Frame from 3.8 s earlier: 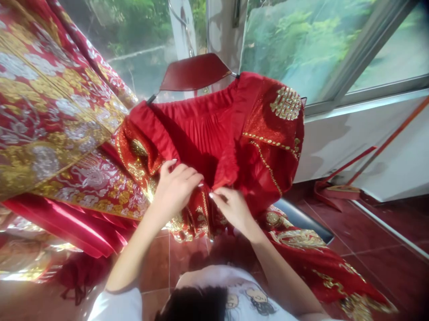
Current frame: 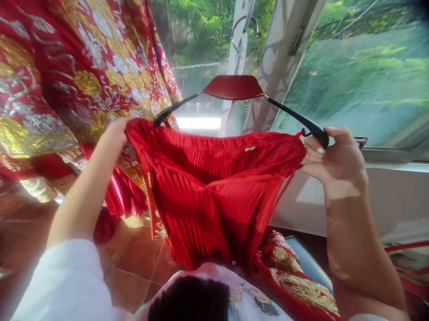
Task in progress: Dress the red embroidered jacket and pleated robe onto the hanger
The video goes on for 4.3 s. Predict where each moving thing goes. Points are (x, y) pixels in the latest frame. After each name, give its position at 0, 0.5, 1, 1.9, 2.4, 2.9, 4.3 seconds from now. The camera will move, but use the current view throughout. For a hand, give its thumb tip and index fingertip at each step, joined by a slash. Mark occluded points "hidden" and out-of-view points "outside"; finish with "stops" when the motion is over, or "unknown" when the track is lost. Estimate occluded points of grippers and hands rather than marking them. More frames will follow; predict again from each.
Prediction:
red pleated robe with gold embroidery: (214, 192) (223, 188) (237, 193) (224, 182) (228, 170) (223, 171) hidden
right hand: (319, 125)/(327, 151) (313, 128)/(319, 145) (337, 121)/(339, 144) (263, 143)/(260, 142) (280, 108)/(272, 105) (285, 101)/(278, 116) (233, 89)/(239, 94)

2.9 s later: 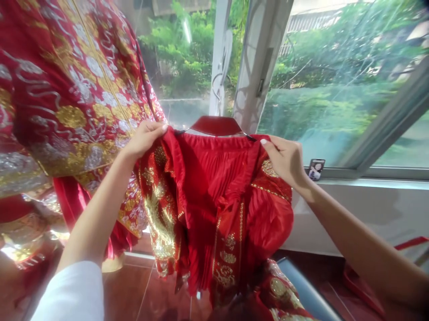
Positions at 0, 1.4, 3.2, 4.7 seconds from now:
red pleated robe with gold embroidery: (214, 205) hidden (238, 200) (228, 205)
right hand: (262, 140)/(258, 151) (218, 127)/(224, 132) (289, 124)/(294, 114) (276, 148)/(277, 153)

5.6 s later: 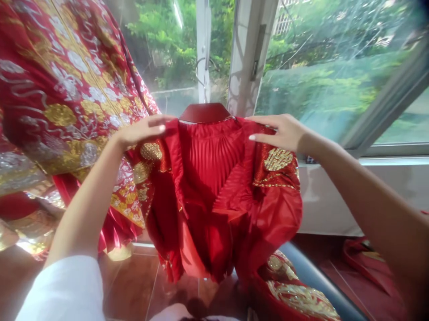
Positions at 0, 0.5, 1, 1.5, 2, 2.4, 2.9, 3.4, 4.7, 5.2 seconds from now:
red pleated robe with gold embroidery: (218, 192) (214, 188) (215, 188) (213, 179) (216, 177) (218, 177) (219, 178) (222, 178) (219, 178) (215, 176)
left hand: (169, 131)/(175, 131) (165, 117)/(166, 129) (169, 129)/(163, 141) (189, 196)/(186, 203) (199, 199)/(197, 199) (211, 211)/(207, 206) (213, 209)/(208, 204) (201, 233)/(203, 237) (199, 239)/(202, 245) (197, 215)/(201, 212)
right hand: (248, 135)/(241, 124) (240, 113)/(253, 124) (247, 126)/(249, 126) (228, 191)/(234, 207) (211, 195)/(212, 201) (219, 224)/(223, 235) (204, 246)/(211, 261) (207, 231)/(206, 231) (201, 197)/(205, 210) (200, 225)/(197, 237)

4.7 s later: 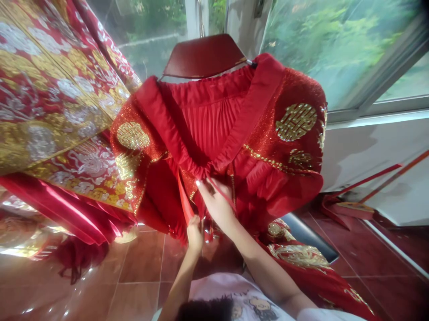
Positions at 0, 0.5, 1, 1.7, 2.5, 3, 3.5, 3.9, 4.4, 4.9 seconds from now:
red pleated robe with gold embroidery: (218, 156) (215, 154) (213, 157) (214, 158) (217, 155) (218, 153) (220, 162) (216, 172) stops
left hand: (201, 219)/(204, 224) (199, 201)/(202, 197) (197, 208)/(203, 210) (193, 206)/(197, 203) (193, 203)/(186, 202) (178, 205)/(176, 200) (194, 196)/(191, 202) (139, 152)/(139, 153) (192, 154)/(193, 150) (196, 147)/(196, 149)
right hand: (201, 182)/(208, 196) (203, 212)/(201, 224) (210, 197)/(211, 207) (206, 208)/(204, 215) (202, 207)/(200, 215) (205, 209)/(202, 216) (228, 198)/(222, 193) (270, 143)/(259, 143) (223, 147)/(215, 139) (222, 137)/(218, 138)

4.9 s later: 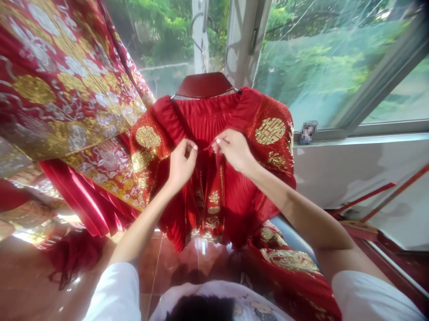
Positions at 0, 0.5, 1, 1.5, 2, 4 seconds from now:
left hand: (197, 148)/(197, 149) (179, 136)/(172, 135) (200, 126)/(197, 131) (202, 136)/(202, 142) (188, 141)/(188, 147) (166, 109)/(165, 101)
right hand: (218, 142)/(214, 142) (248, 128)/(249, 124) (212, 126)/(209, 112) (210, 131)/(201, 111) (225, 130)/(215, 126) (269, 91)/(268, 108)

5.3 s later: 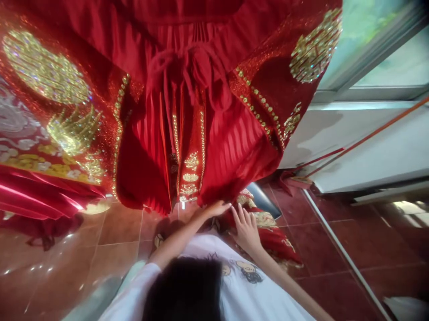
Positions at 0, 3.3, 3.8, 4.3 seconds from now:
red embroidered jacket: (267, 232) (18, 182) (48, 169) outside
left hand: (237, 201)/(231, 205) outside outside outside
right hand: (235, 222)/(233, 204) (24, 58)/(31, 55) (9, 13)/(52, 20) unknown

